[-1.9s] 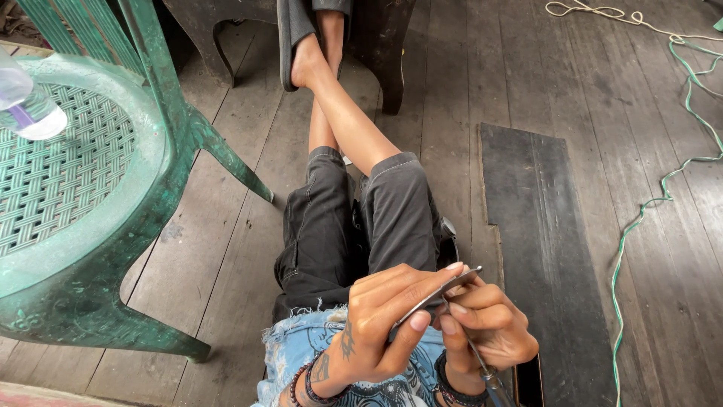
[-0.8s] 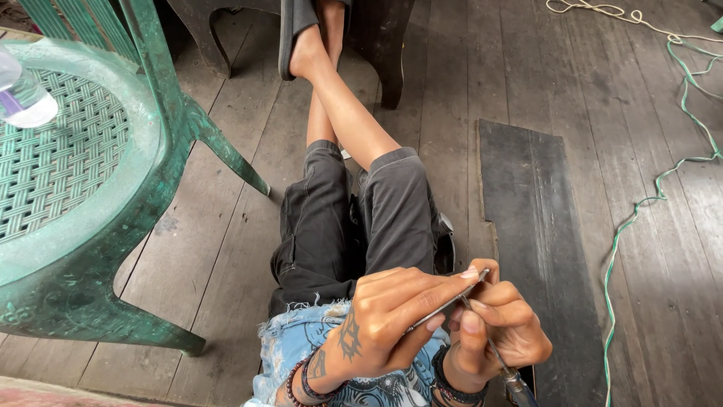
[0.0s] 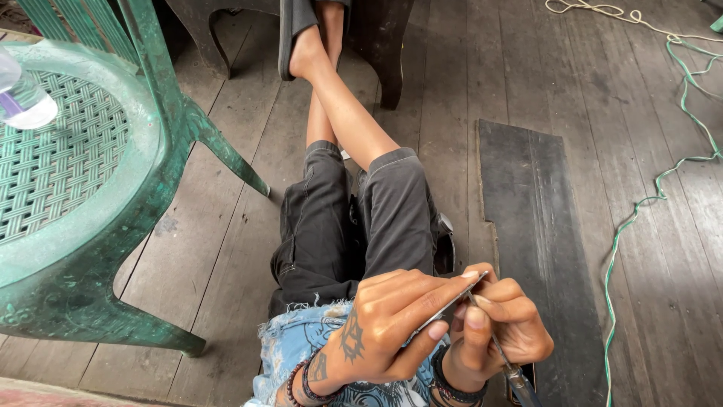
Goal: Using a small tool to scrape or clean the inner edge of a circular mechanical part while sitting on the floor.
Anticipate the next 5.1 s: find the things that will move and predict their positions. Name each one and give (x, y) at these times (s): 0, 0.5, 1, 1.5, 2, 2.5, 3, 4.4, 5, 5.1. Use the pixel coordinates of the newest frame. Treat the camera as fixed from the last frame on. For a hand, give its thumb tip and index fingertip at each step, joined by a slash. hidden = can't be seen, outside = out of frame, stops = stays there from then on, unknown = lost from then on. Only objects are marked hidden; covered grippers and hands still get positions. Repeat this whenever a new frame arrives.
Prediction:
small blue-handled screwdriver: (505, 361) (510, 360) (491, 367) (484, 364) (488, 367) (491, 370) (499, 365) (496, 366) (502, 366) (502, 366)
right hand: (473, 310)/(478, 314) (480, 310)/(484, 312) (463, 320)/(482, 318) (451, 310)/(463, 314) (451, 314)/(463, 324) (442, 312)/(457, 324) (456, 322)/(470, 324) stops

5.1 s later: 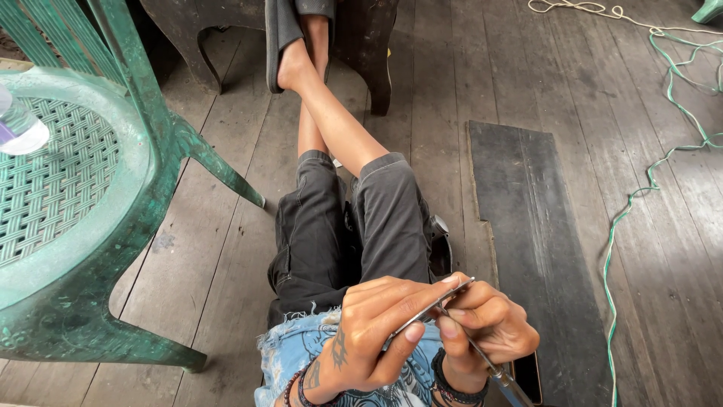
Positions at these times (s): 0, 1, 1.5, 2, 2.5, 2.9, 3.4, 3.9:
flat metal ring with tabs: (429, 308) (431, 311) (432, 310) (429, 303) (434, 308) (436, 311) (430, 300) (417, 276)
small blue-handled screwdriver: (489, 363) (487, 367) (487, 367) (486, 361) (498, 362) (501, 366) (503, 351) (517, 332)
left hand: (424, 328)/(450, 281) (428, 331)/(455, 284) (429, 330)/(456, 283) (425, 321)/(451, 278) (432, 324)/(458, 280) (431, 328)/(458, 284) (425, 313)/(450, 275) (378, 245)/(437, 230)
right hand: (445, 321)/(459, 325) (447, 323)/(456, 330) (443, 325)/(456, 334) (446, 314)/(453, 320) (456, 314)/(459, 321) (461, 314)/(461, 323) (473, 295)/(478, 306) (483, 271)/(496, 270)

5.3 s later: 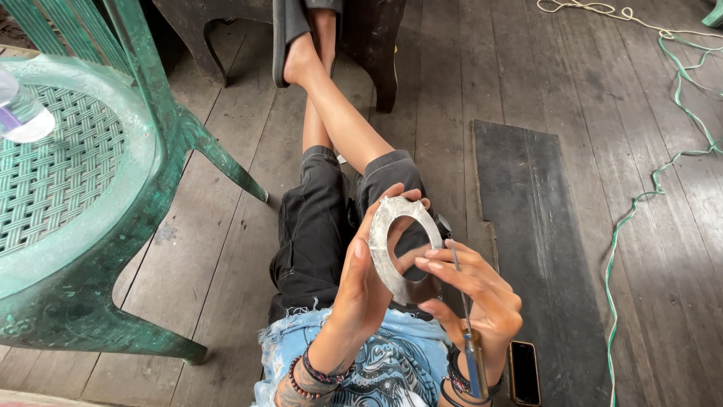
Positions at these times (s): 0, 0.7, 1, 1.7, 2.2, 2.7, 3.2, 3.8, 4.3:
flat metal ring with tabs: (406, 249) (415, 268) (408, 272) (415, 275) (414, 292) (414, 299) (412, 305) (409, 307) (418, 292)
small blue-handled screwdriver: (469, 328) (532, 327) (502, 331) (500, 332) (500, 342) (494, 343) (499, 349) (504, 346) (498, 340)
left hand: (363, 240)/(401, 187) (386, 275)/(439, 220) (372, 285)/(424, 213) (389, 297)/(441, 225) (382, 336)/(446, 249) (422, 349)/(445, 260) (423, 347)/(447, 268) (426, 350)/(449, 277) (413, 306)/(448, 266)
right hand: (408, 307)/(427, 271) (540, 294)/(522, 240) (479, 301)/(484, 276) (472, 292)/(474, 268) (471, 296)/(479, 288) (466, 297)/(473, 300) (464, 305)/(475, 306) (469, 301)/(476, 305) (477, 291)/(488, 295)

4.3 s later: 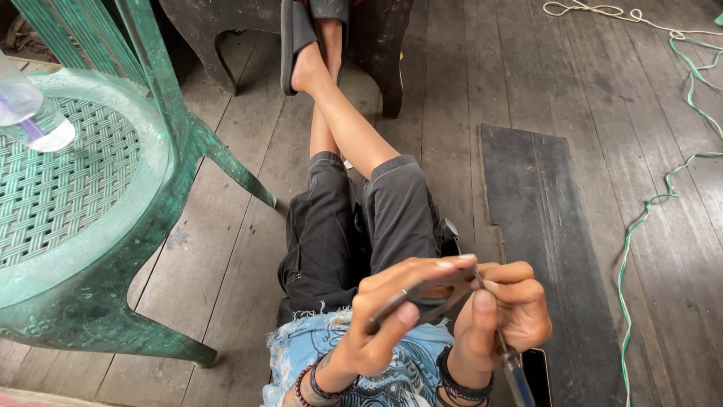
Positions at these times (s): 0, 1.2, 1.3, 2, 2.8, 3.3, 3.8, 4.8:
flat metal ring with tabs: (423, 297) (418, 305) (418, 305) (419, 310) (419, 311) (419, 314) (422, 310) (444, 310)
small blue-handled screwdriver: (504, 346) (505, 357) (504, 357) (506, 359) (507, 358) (509, 362) (508, 358) (533, 351)
left hand: (418, 311)/(452, 271) (421, 319)/(456, 281) (419, 318)/(454, 280) (421, 325)/(456, 286) (420, 330)/(456, 290) (418, 340)/(456, 292) (422, 342)/(454, 283) (459, 337)/(475, 277)
right hand: (482, 297)/(493, 301) (468, 310)/(473, 311) (466, 309)/(469, 309) (472, 313)/(476, 315) (474, 311)/(476, 313) (476, 311)/(479, 314) (466, 308)/(470, 312) (487, 298)/(493, 296)

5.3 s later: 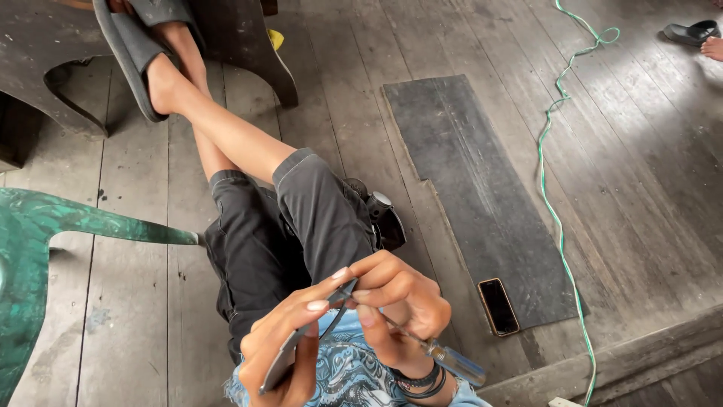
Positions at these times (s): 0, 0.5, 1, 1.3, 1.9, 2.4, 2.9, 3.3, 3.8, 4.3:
small blue-handled screwdriver: (424, 344) (424, 342) (431, 343) (429, 342) (419, 344) (416, 347) (419, 345) (421, 341) (408, 350) (409, 354)
left hand: (324, 326)/(326, 304) (320, 337)/(321, 307) (333, 336)/(334, 311) (340, 344)/(334, 314) (343, 367)/(330, 299) (334, 385)/(334, 305) (324, 393)/(337, 303) (321, 392)/(340, 302) (326, 366)/(330, 286) (321, 380)/(329, 294)
right hand: (360, 309)/(367, 312) (358, 307)/(365, 310) (370, 304)/(375, 307) (367, 302)/(374, 305) (357, 303)/(365, 308) (364, 310)/(374, 309) (370, 304)/(376, 303) (376, 296)/(384, 295) (361, 305)/(378, 306) (355, 314)/(372, 315)

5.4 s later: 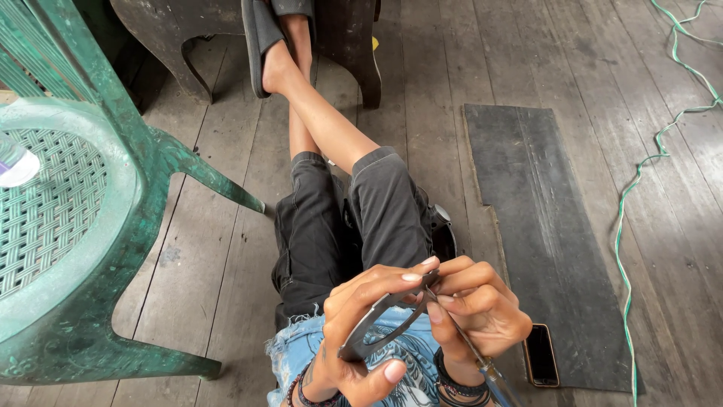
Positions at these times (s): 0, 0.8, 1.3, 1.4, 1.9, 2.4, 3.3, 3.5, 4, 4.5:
flat metal ring with tabs: (389, 317) (389, 320) (394, 324) stops
left hand: (402, 364)/(418, 279) (395, 362)/(420, 291) (410, 358)/(427, 295) (409, 359)/(424, 296) (415, 357)/(426, 302) (409, 358)/(423, 303) (412, 365)/(427, 303) (415, 365)/(429, 303) (417, 366)/(428, 300) (417, 363)/(425, 297)
right hand: (428, 308)/(446, 313) (428, 320)/(445, 326) (443, 319)/(455, 315) (440, 319)/(450, 318) (440, 320)/(453, 325) (440, 320)/(448, 324) (447, 316)/(452, 319) (446, 319)/(454, 322) (450, 309)/(456, 318) (449, 304)/(457, 308)

